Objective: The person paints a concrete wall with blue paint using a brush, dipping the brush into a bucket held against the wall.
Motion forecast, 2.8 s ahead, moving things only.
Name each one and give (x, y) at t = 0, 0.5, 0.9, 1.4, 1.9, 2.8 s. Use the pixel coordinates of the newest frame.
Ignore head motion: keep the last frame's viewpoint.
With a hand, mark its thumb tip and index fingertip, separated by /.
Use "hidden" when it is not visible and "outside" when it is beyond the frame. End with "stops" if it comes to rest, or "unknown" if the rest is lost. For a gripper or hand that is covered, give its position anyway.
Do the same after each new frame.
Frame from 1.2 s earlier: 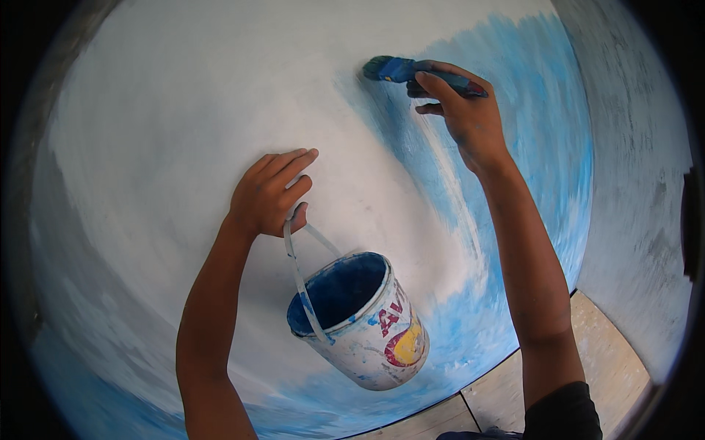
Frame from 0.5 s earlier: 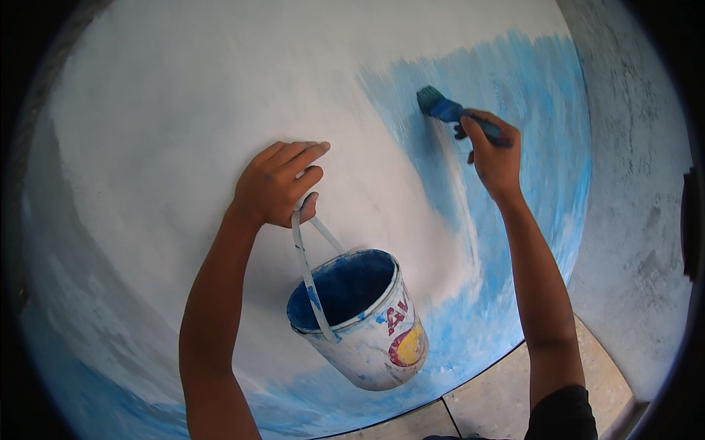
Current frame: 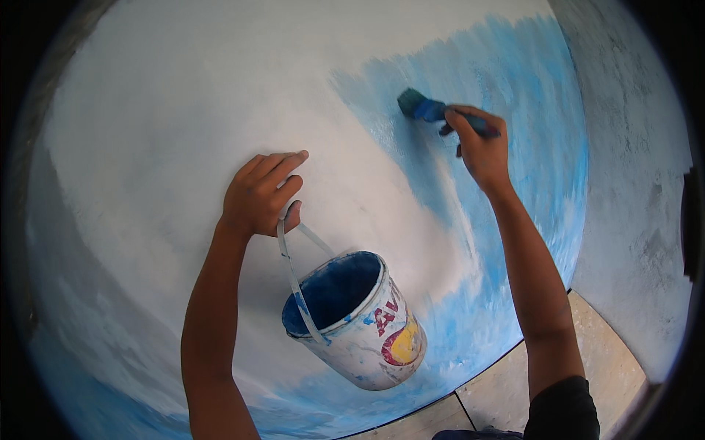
blue paintbrush: (436, 111) (445, 112) (481, 246) (486, 251) (471, 155) (492, 293)
left hand: (290, 200)/(282, 188) (292, 196)/(282, 185) (289, 193)/(277, 182) (288, 189)/(278, 174) (281, 187)/(275, 172) (294, 183)/(289, 165)
right hand: (455, 120)/(448, 118) (457, 124)/(450, 124) (488, 228)/(485, 235) (491, 248)/(485, 248) (478, 168)/(472, 165) (499, 273)/(500, 262)

